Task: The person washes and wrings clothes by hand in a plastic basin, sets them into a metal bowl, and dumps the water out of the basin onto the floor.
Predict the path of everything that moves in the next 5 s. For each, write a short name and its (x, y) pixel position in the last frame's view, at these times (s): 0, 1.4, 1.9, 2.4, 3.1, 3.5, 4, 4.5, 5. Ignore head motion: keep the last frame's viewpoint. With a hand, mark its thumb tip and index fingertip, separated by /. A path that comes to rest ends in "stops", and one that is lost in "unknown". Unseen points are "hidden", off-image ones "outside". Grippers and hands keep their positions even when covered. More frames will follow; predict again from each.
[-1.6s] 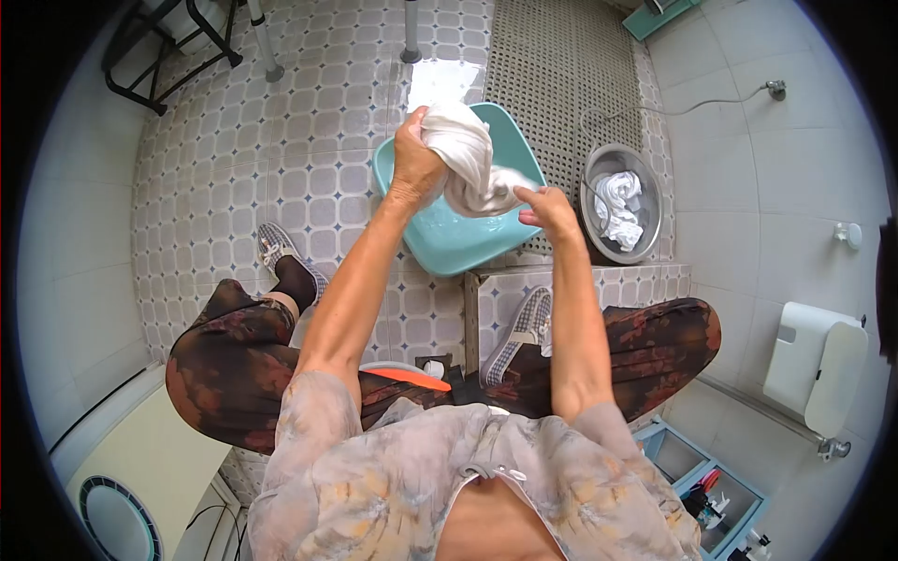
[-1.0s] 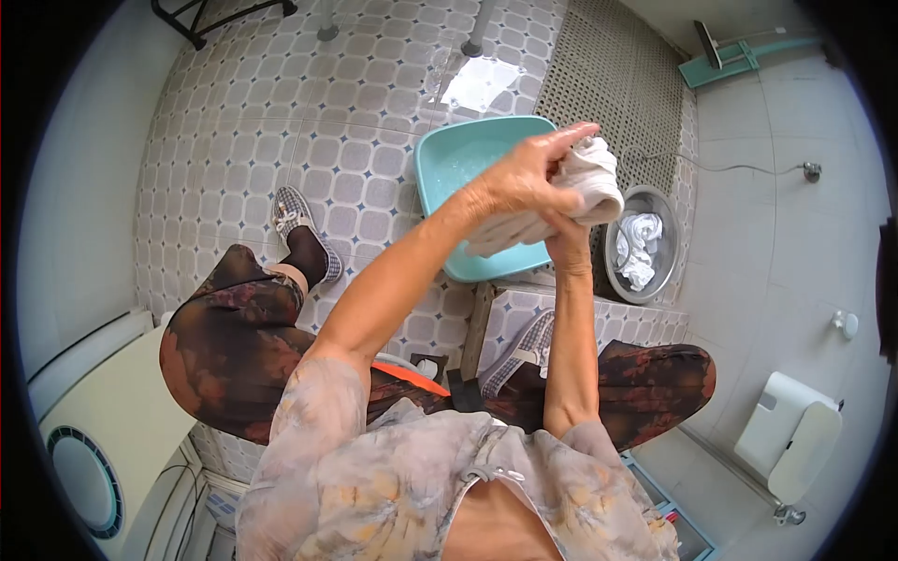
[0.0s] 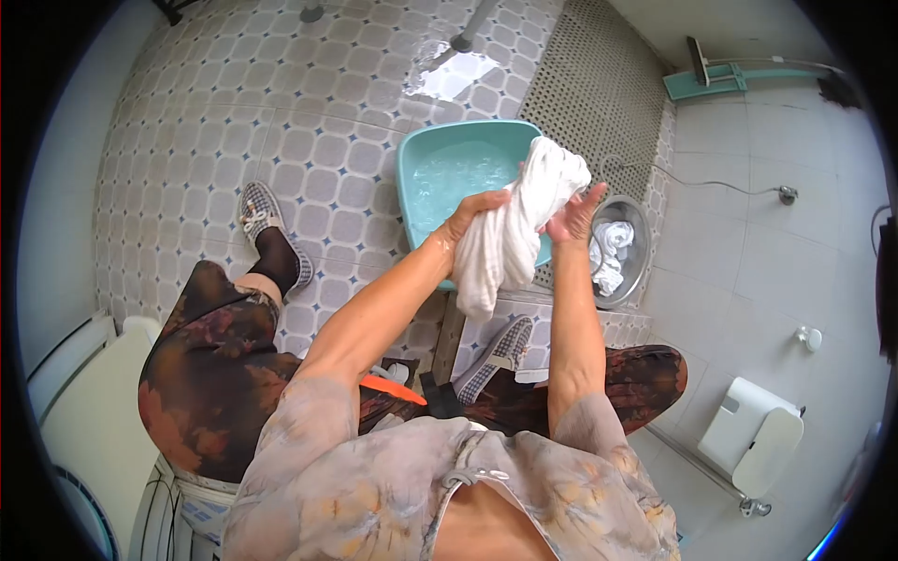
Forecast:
wet white garment: (516, 227) (515, 244) (533, 259) (511, 249) (483, 170) (500, 224) (533, 266) (481, 289) (492, 284)
left hand: (506, 188)/(539, 203) (546, 208)/(553, 233) (581, 236)/(568, 208) (544, 210)/(527, 198) (528, 176)/(499, 159) (533, 248)/(512, 202) (531, 299)/(544, 251) (488, 231)/(496, 230) (508, 240)/(534, 253)
right hand: (605, 184)/(561, 154) (544, 163)/(521, 147) (538, 172)/(532, 165) (490, 173)/(492, 163) (514, 235)/(481, 253) (539, 213)/(503, 185) (552, 232)/(536, 223) (505, 240)/(486, 243) (577, 237)/(526, 236)

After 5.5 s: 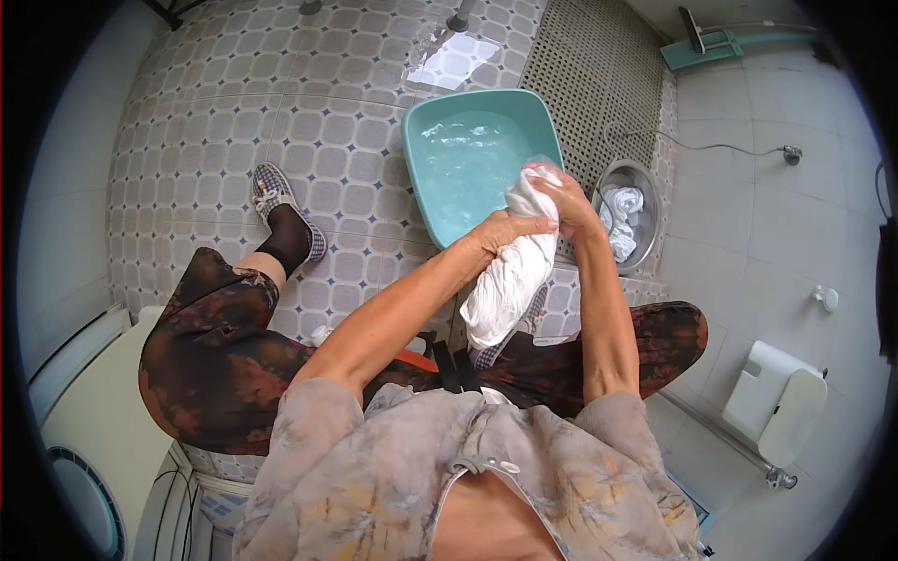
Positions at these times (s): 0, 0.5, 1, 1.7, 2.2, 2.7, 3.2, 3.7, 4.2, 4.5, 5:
wet white garment: (516, 259) (515, 263) (528, 265) (540, 288) (532, 271) (503, 249) (493, 225) (517, 234) (545, 221) (544, 212) (553, 174)
left hand: (551, 221)/(549, 224) (533, 217)/(526, 210) (568, 199)/(581, 216) (564, 223)/(554, 215) (538, 211)/(478, 181) (522, 177)/(512, 166) (483, 156)/(498, 171) (489, 137)/(525, 158) (535, 130)/(566, 160) (512, 138)/(547, 153) (462, 129)/(495, 119)
right hand: (532, 178)/(524, 169) (497, 182)/(502, 170) (578, 177)/(548, 166) (520, 189)/(520, 196) (502, 183)/(501, 184) (485, 165)/(498, 120) (513, 331)/(484, 274) (551, 335)/(532, 302) (552, 307)/(526, 304) (543, 297)/(529, 295) (631, 222)/(654, 212)

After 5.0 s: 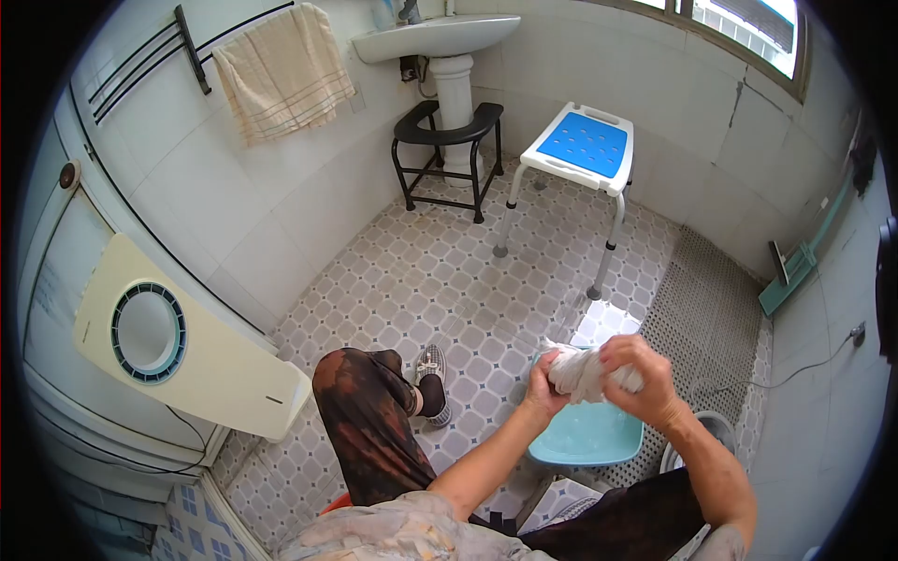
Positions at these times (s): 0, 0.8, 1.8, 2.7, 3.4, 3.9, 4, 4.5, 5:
wet white garment: (586, 372) (655, 357) (607, 404) (614, 336) (552, 351) (544, 283) (537, 285) (468, 320) (507, 336)
left hand: (554, 351)/(574, 349) (652, 372)/(673, 334) (589, 476)/(609, 474) (586, 309)/(589, 328) (559, 319)/(585, 318) (547, 282)/(550, 273) (533, 260)/(545, 257) (487, 270)/(499, 277) (520, 290)/(533, 295)
right hand: (608, 380)/(612, 367) (685, 330)/(676, 320) (612, 355)/(605, 357) (658, 292)/(663, 277) (571, 336)/(562, 330) (651, 385)/(652, 377) (643, 422)/(654, 411) (618, 450)/(620, 449) (604, 450)/(600, 449)

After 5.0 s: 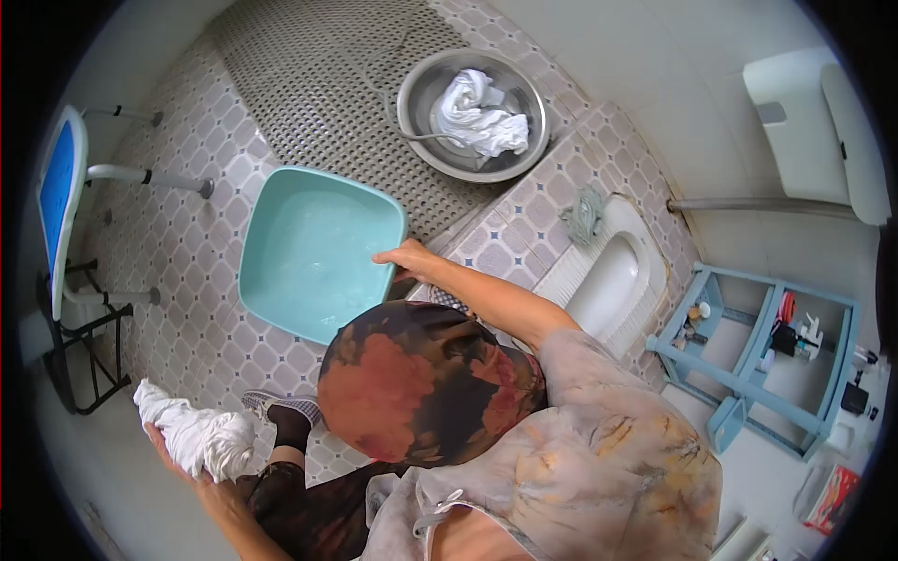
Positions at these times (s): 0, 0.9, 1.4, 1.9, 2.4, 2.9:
wet white garment: (199, 435) (207, 422) (211, 426) (216, 423) stops
teal plastic basin: (323, 254) (306, 255) (301, 254) (305, 254) (287, 247) (279, 167)
left hand: (151, 427)/(154, 396) (151, 413)/(159, 387) (151, 416)/(160, 390) (153, 411)/(166, 388) (156, 410)/(167, 386) (158, 406)/(171, 382)
right hand: (374, 260)/(375, 255) (360, 259)/(360, 259) (367, 258)/(365, 254) (369, 262)/(367, 257) (348, 247)/(346, 241) (340, 221)/(315, 234)

